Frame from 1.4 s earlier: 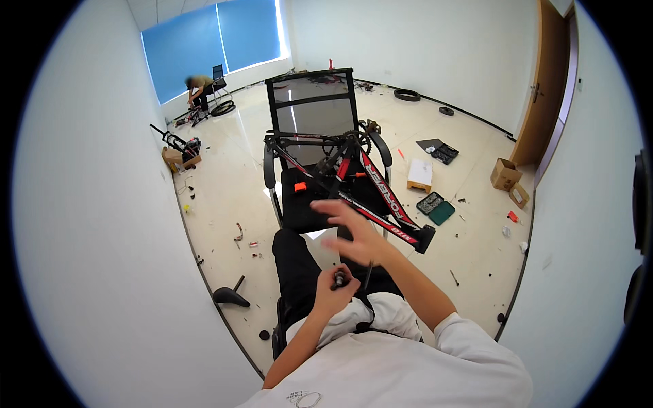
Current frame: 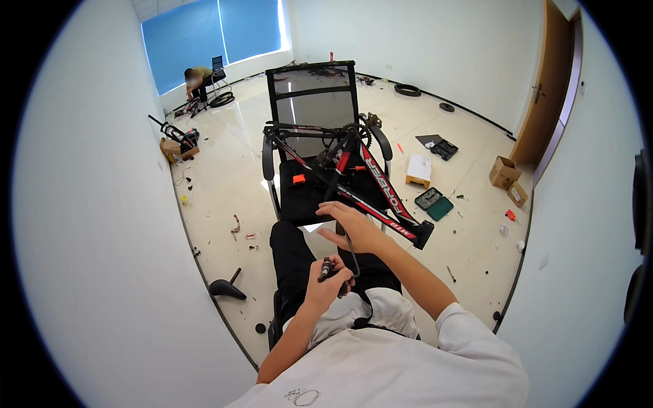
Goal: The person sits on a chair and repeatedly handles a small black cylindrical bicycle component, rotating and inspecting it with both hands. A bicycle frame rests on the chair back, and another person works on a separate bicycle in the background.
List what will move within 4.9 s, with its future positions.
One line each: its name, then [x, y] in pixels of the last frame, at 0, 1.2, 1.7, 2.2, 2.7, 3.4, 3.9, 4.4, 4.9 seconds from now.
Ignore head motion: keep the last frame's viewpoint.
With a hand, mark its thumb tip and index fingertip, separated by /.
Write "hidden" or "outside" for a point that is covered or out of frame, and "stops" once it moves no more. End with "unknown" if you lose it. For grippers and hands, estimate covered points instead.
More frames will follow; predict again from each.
black cylindrical bicycle component: [328, 271] [320, 262] [294, 262] [310, 264] [318, 264] [327, 269] [286, 271] [298, 262] [311, 269]
L-shaped hex key: [353, 255] hidden [326, 279] [341, 285] [341, 283] [349, 268] [334, 303] [327, 270] [335, 266]
left hand: [350, 272]/[342, 275] [337, 266]/[330, 267] [315, 257]/[308, 262] [331, 264]/[321, 266] [338, 266]/[330, 267] [345, 271]/[334, 273] [301, 264]/[297, 266] [309, 253]/[305, 259] [320, 255]/[314, 261]
right hand: [324, 234]/[322, 214] [330, 296]/[314, 282] [317, 321]/[297, 309] [324, 341]/[302, 323] [325, 321]/[308, 316] [327, 244]/[311, 229] [315, 286]/[318, 321] [329, 270]/[340, 287] [334, 267]/[349, 286]

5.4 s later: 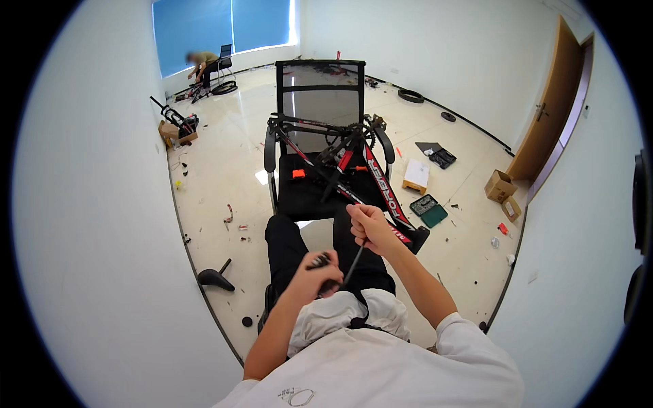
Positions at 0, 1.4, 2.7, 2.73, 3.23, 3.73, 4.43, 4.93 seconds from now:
black cylindrical bicycle component: [321, 265] [315, 272] [306, 260] [307, 260] [305, 259] [316, 263] [311, 258] [306, 258]
L-shaped hex key: [355, 261] [351, 262] [343, 273] [345, 262] [348, 301] [360, 293] [344, 256] [343, 263]
left hand: [339, 273]/[330, 273] [340, 274]/[326, 276] [330, 262]/[320, 264] [331, 262]/[320, 265] [329, 258]/[324, 259] [335, 265]/[330, 268] [331, 261]/[324, 262] [327, 259]/[318, 262]
right hand: [348, 210]/[357, 226] [330, 251]/[325, 204] [338, 283]/[337, 224] [338, 270]/[340, 216] [330, 304]/[314, 240] [327, 277]/[309, 241] [338, 239]/[328, 239] [347, 258]/[335, 257]

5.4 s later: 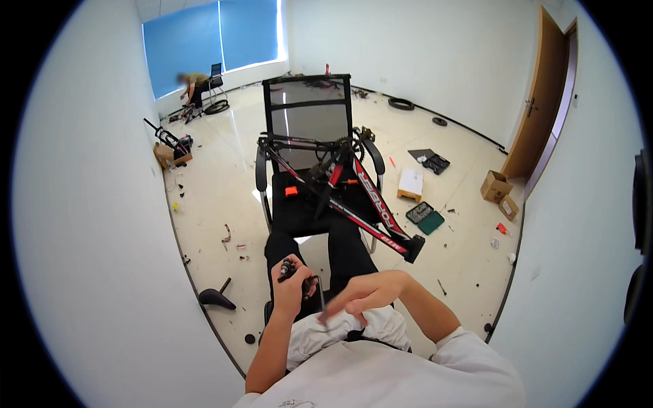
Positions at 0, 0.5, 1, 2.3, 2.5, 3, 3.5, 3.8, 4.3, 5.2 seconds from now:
black cylindrical bicycle component: [289, 271] [302, 277] [282, 273] [318, 275] [306, 274] [282, 272] [291, 283] [300, 278] [314, 279] [295, 274]
L-shaped hex key: [321, 294] [326, 264] [299, 291] hidden hidden [314, 301] [320, 283] [331, 278] [331, 271] [323, 276]
left hand: [312, 270]/[305, 274] [320, 280]/[314, 279] [295, 268]/[291, 272] [333, 283]/[328, 289] [338, 291]/[334, 295] [297, 266]/[292, 271] [306, 272]/[303, 277] [312, 273]/[306, 276] [331, 284]/[324, 284] [312, 268]/[305, 275]
right hand: [344, 302]/[323, 308] [327, 260]/[316, 246] [314, 320]/[293, 302] [312, 336]/[315, 323] [299, 316]/[306, 310] [309, 309]/[308, 286] [312, 290]/[316, 305] [325, 281]/[334, 280] [314, 241]/[327, 255] [317, 300]/[316, 306]

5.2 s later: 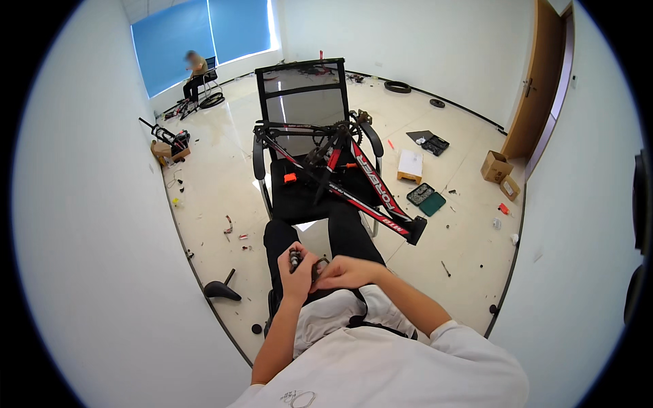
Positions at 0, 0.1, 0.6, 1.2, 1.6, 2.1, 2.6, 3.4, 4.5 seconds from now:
black cylindrical bicycle component: [296, 261] [297, 262] [324, 272] [302, 263] [322, 269] [298, 262] [324, 268] [333, 289] [298, 259]
L-shaped hex key: [324, 261] [324, 260] [348, 268] [330, 267] [330, 259] [330, 249] [348, 304] hidden [341, 285]
left hand: [313, 254]/[306, 261] [313, 254]/[306, 261] [338, 266]/[335, 269] [323, 255]/[316, 263] [337, 266]/[333, 267] [319, 258]/[311, 264] [339, 264]/[339, 265] [339, 273]/[343, 274] [319, 256]/[313, 261]
right hand: [320, 286]/[319, 292] [323, 278]/[321, 283] [327, 249]/[308, 255] [330, 306]/[318, 301] [326, 280]/[303, 246] [329, 262]/[309, 217] [323, 294]/[299, 244] [325, 304]/[307, 285] [333, 306]/[328, 305]

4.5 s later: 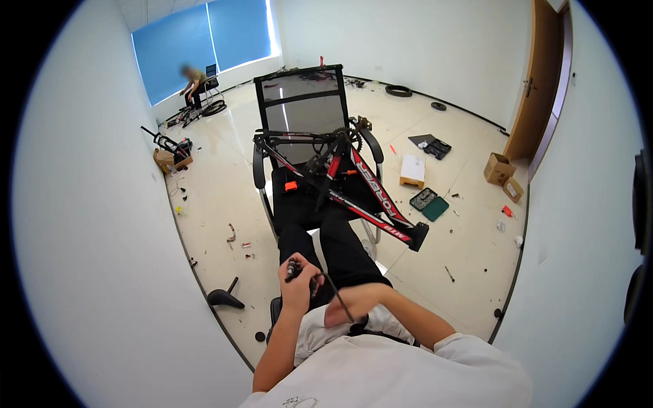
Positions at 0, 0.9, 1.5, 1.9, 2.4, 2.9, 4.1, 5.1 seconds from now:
black cylindrical bicycle component: [295, 270] [304, 273] [305, 273] [292, 273] [301, 281] [279, 269] [298, 272] [308, 277]
L-shaped hex key: [339, 296] [331, 282] [343, 290] [337, 304] [320, 303] [314, 295] [351, 318] [353, 317]
left hand: [316, 267]/[310, 273] [325, 273]/[317, 277] [326, 273]/[319, 276] [308, 268]/[305, 272] [307, 265]/[307, 273] [295, 260]/[289, 268] [316, 268]/[312, 273] [330, 273]/[325, 279]
right hand: [331, 317]/[327, 315] [330, 278]/[326, 283] [324, 283]/[330, 302] [319, 300]/[328, 309] [320, 314]/[318, 294] [320, 312]/[310, 297] [316, 305]/[308, 247] [329, 309]/[303, 244]

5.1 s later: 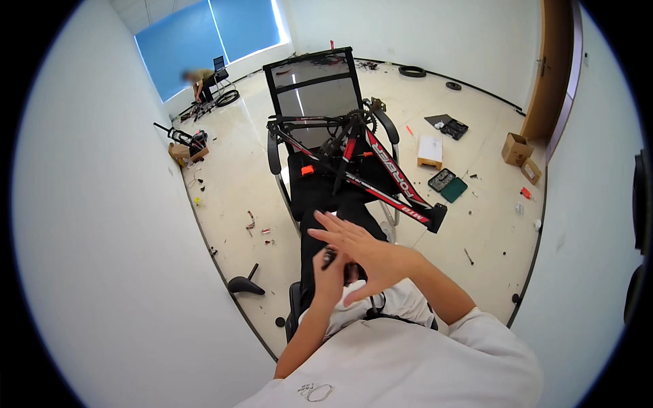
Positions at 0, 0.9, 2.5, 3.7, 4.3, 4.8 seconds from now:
black cylindrical bicycle component: [329, 258] [321, 262] [345, 267] [293, 252] [338, 263] [335, 261]
L-shaped hex key: [371, 300] [358, 264] [376, 295] [333, 254] [370, 257] [368, 253]
left hand: [351, 254]/[346, 261] [341, 251]/[333, 259] [364, 266]/[365, 270] [306, 241]/[300, 246] [358, 263]/[350, 266] [355, 260]/[346, 264]
right hand: [348, 291]/[323, 224] [346, 285]/[330, 246] [339, 293]/[313, 252] [339, 266]/[336, 277] [345, 236]/[334, 231] [342, 233]/[329, 226]

